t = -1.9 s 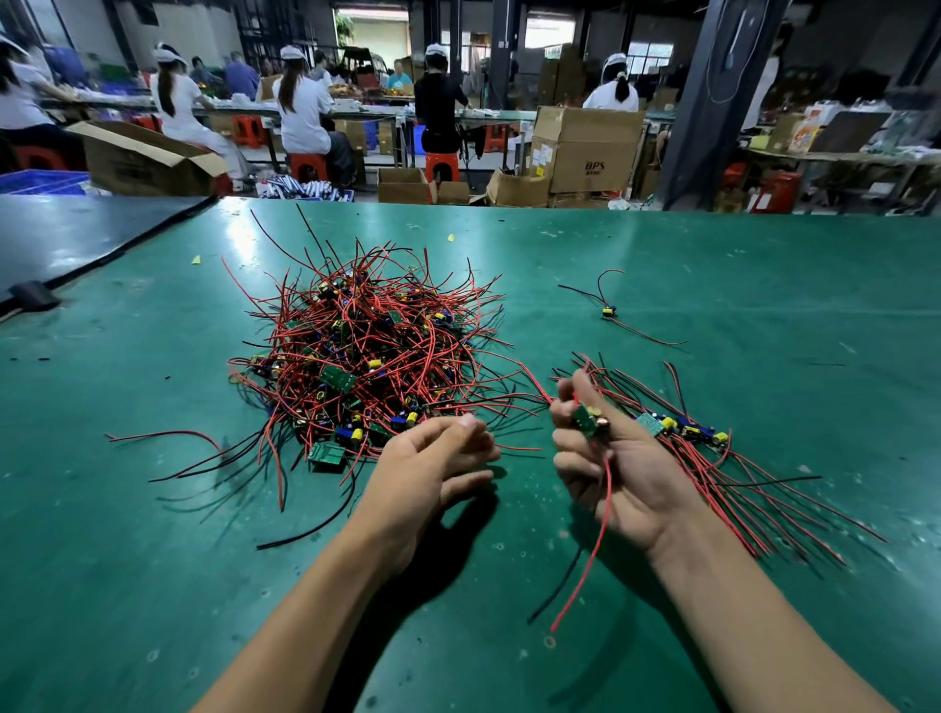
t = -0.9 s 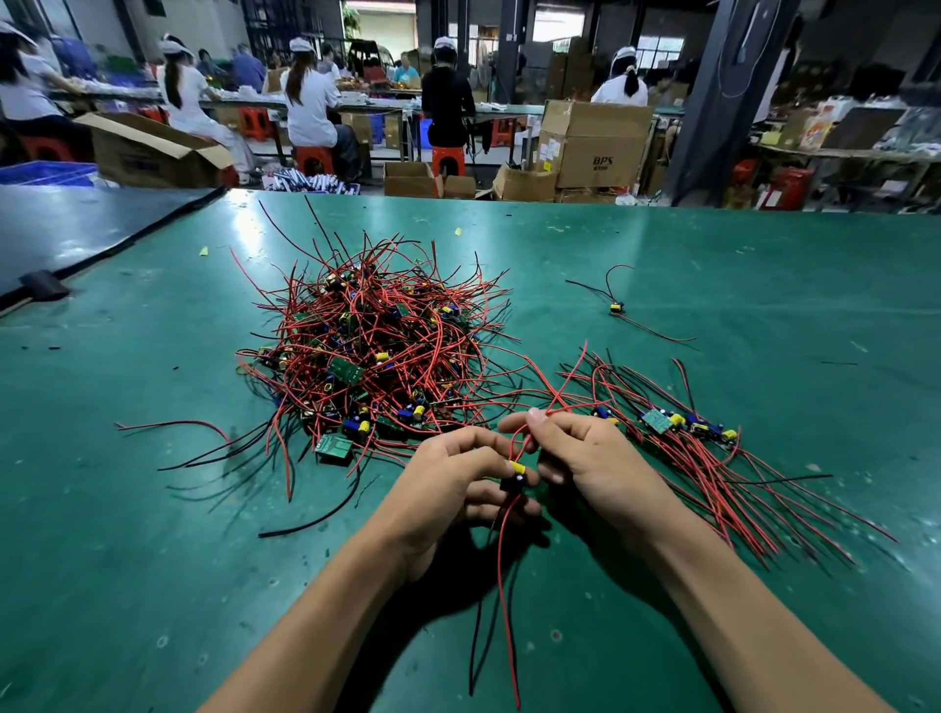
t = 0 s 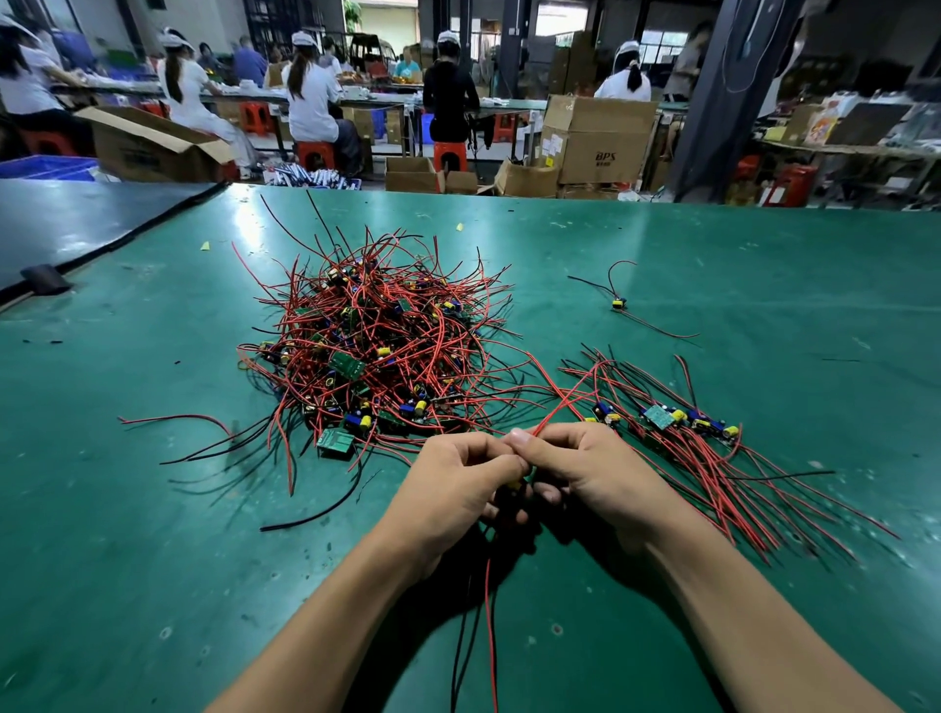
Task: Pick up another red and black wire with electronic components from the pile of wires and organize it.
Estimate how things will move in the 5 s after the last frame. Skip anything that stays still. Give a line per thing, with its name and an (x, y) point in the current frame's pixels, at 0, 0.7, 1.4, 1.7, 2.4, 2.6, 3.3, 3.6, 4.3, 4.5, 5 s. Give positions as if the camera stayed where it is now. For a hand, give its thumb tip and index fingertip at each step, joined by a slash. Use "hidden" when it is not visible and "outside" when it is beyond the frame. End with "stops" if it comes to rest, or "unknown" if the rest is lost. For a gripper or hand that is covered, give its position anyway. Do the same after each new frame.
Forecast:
small circuit board with red and black wires: (510, 490) (509, 497) (505, 499) (507, 499) (496, 499) (493, 500) (498, 504) (502, 502) (469, 412) (489, 403) (506, 441)
left hand: (523, 467)/(522, 479) (525, 473)/(540, 460) (527, 459)/(528, 472) (534, 459)/(531, 472) (534, 460)/(535, 475) (531, 456)/(536, 471) (534, 464)/(532, 480) (542, 463)/(539, 478) (450, 382)/(453, 397) (466, 388)/(464, 392) (505, 412)/(513, 450)
right hand: (505, 433)/(509, 465) (531, 405)/(529, 420) (529, 424)/(529, 422) (544, 403)/(543, 394) (570, 382)/(570, 378) (576, 384)/(568, 381) (539, 398)/(547, 431) (576, 378)/(566, 413) (485, 425)/(493, 438) (513, 401)/(501, 417) (522, 419)/(537, 440)

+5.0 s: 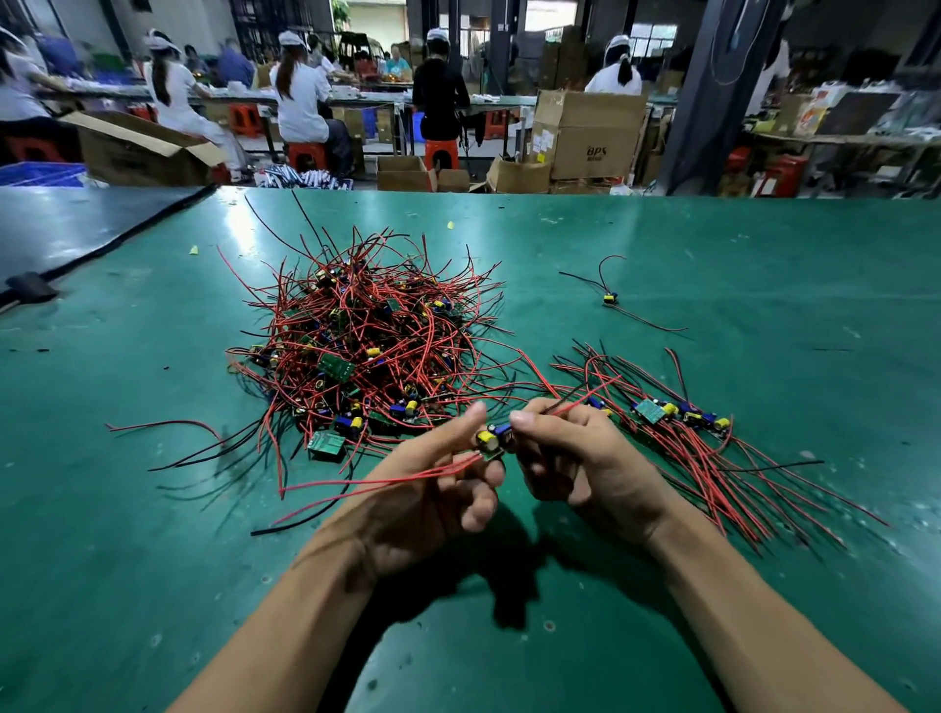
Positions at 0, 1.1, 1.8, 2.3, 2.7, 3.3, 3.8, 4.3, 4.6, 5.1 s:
small circuit board with red and black wires: (494, 440) (516, 467) (516, 482) (518, 479) (509, 489) (498, 489) (502, 500) (504, 509) (498, 456) (502, 427)
left hand: (493, 410)/(502, 448) (522, 466)/(523, 466) (521, 462)/(527, 476) (521, 452)/(530, 471) (521, 463)/(518, 482) (518, 458)/(521, 475) (525, 466)/(527, 488) (534, 472)/(534, 496) (478, 396)/(515, 434) (437, 378)/(501, 399)
right hand: (509, 417)/(525, 438) (507, 436)/(510, 446) (524, 442)/(525, 437) (505, 420)/(519, 447) (509, 419)/(527, 455) (559, 372)/(551, 413) (539, 399)/(546, 437) (589, 372)/(584, 407) (590, 360)/(549, 396) (489, 442)/(500, 416)

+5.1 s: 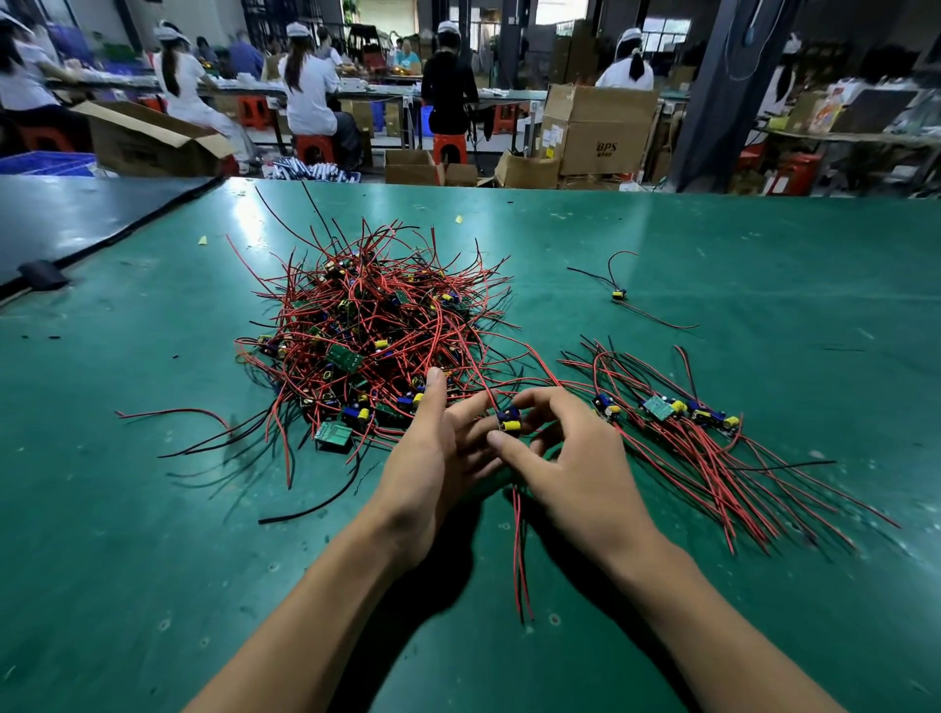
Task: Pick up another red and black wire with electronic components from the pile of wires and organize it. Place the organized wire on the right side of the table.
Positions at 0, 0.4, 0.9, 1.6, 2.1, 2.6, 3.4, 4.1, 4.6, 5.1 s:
small circuit board with red and black wires: (509, 420) (607, 386) (621, 406) stops
small circuit board with red and black wires: (412, 400) (412, 403) (412, 406) (458, 395) (448, 425) (440, 420) (506, 406) (491, 419) stops
small circuit board with red and black wires: hidden hidden hidden (505, 387) (483, 423) (473, 455) hidden hidden hidden hidden
left hand: (444, 370)/(508, 393) (442, 408)/(433, 387) (425, 405)/(427, 391) (487, 405)/(472, 390) (476, 425)/(457, 419) (463, 414)/(442, 409) (506, 409)/(519, 410) (477, 404)/(500, 417) (479, 406)/(499, 422) (482, 410)/(503, 423)
right hand: (496, 435)/(507, 409) (605, 387)/(617, 367) (526, 435)/(524, 427) (513, 405)/(501, 410) (512, 416)/(498, 407) (469, 468)/(469, 429) (500, 418)/(508, 398) (514, 425)/(504, 409) (518, 426)/(515, 411) (524, 433)/(518, 402)

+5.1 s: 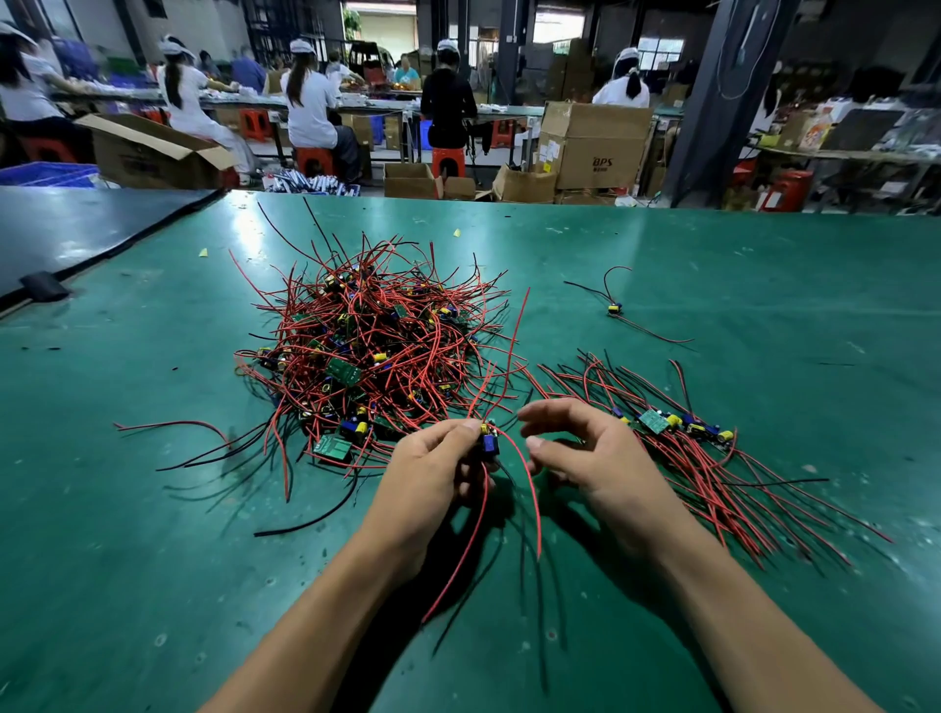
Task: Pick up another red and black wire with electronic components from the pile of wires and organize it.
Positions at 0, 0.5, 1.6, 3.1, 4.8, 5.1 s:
small circuit board with red and black wires: (488, 440) (498, 465) (513, 486) (501, 497) (498, 456) (475, 418)
left hand: (480, 424)/(501, 437) (501, 443)/(523, 464) (519, 457)/(527, 465) (523, 462)/(531, 479) (490, 413)/(498, 428) (453, 391)/(464, 404)
right hand: (522, 448)/(516, 416) (507, 442)/(507, 437) (511, 422)/(519, 445) (533, 395)/(532, 422) (539, 393)/(523, 420) (481, 427)/(477, 449)

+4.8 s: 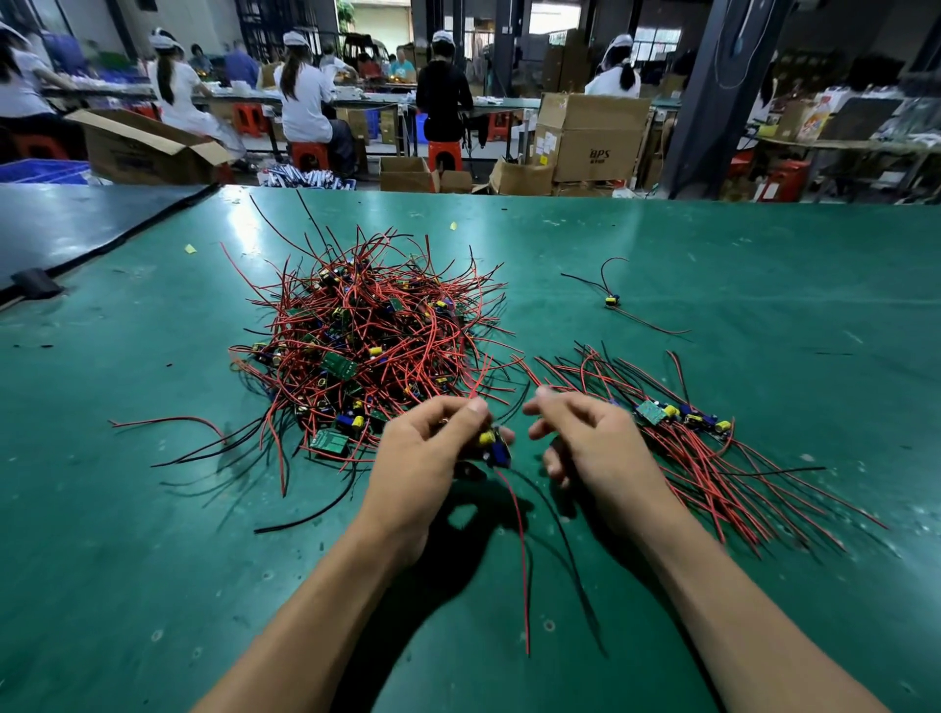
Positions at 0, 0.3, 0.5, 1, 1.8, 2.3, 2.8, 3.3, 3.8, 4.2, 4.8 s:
small circuit board with red and black wires: (494, 448) (471, 411) (480, 400) (510, 392) (530, 443) (517, 471) (509, 505) (499, 501) (495, 519) (496, 527) (488, 528)
left hand: (486, 405)/(495, 421) (448, 384)/(459, 397) (450, 380)/(460, 393) (477, 393)/(479, 392) (520, 441)/(503, 436) (524, 447)/(528, 453) (537, 479)/(525, 489) (526, 452)/(528, 478) (536, 477)/(518, 500) (543, 488)/(525, 506) (535, 493)/(522, 509)
right hand: (535, 385)/(520, 413) (477, 420)/(473, 442) (506, 394)/(492, 426) (543, 376)/(532, 374) (519, 395)/(512, 411) (507, 410)/(509, 438) (538, 389)/(543, 420) (525, 389)/(514, 428) (510, 405)/(508, 440) (561, 373)/(555, 417) (563, 379)/(577, 405)

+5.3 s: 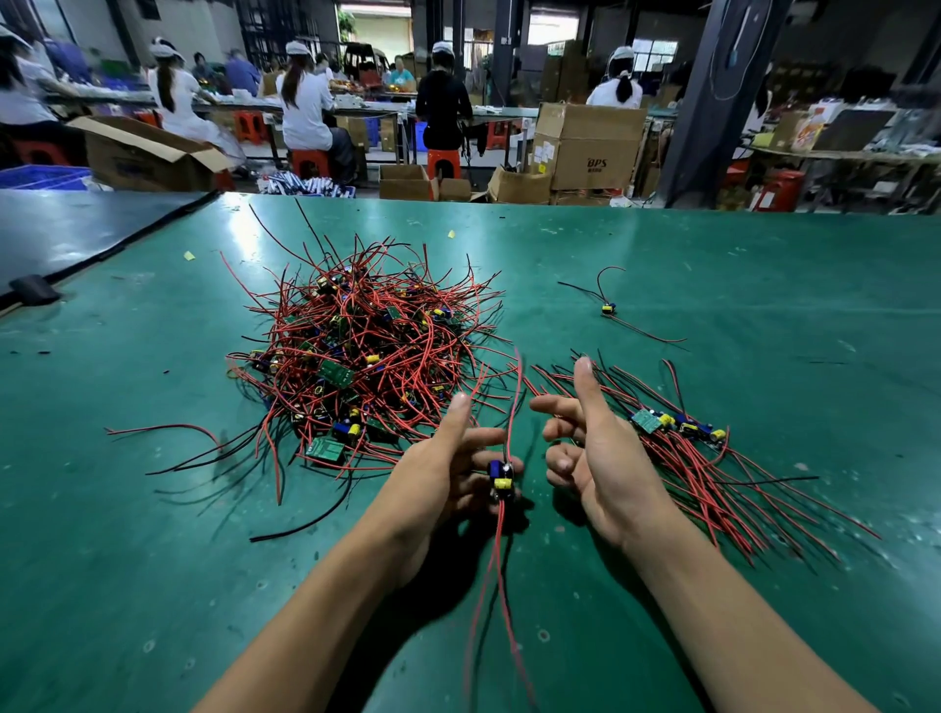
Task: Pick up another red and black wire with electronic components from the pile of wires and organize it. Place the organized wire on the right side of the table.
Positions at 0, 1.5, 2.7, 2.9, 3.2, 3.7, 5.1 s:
small circuit board with red and black wires: (501, 479) hidden hidden (574, 412) (574, 412) (574, 412) hidden
small circuit board with red and black wires: hidden (443, 453) (505, 434) (507, 436) (488, 455) (502, 454) (492, 497)
left hand: (469, 397)/(512, 437) (448, 462)/(446, 416) (505, 455)/(465, 434) (510, 456)/(481, 439) (502, 461)/(484, 465) (514, 467)/(503, 467) (514, 468)/(526, 484)
right hand: (577, 361)/(530, 406) (526, 439)/(526, 421) (510, 413)/(510, 413) (513, 414)/(512, 414) (485, 443)/(486, 433) (508, 412)/(501, 442) (527, 393)/(531, 433)

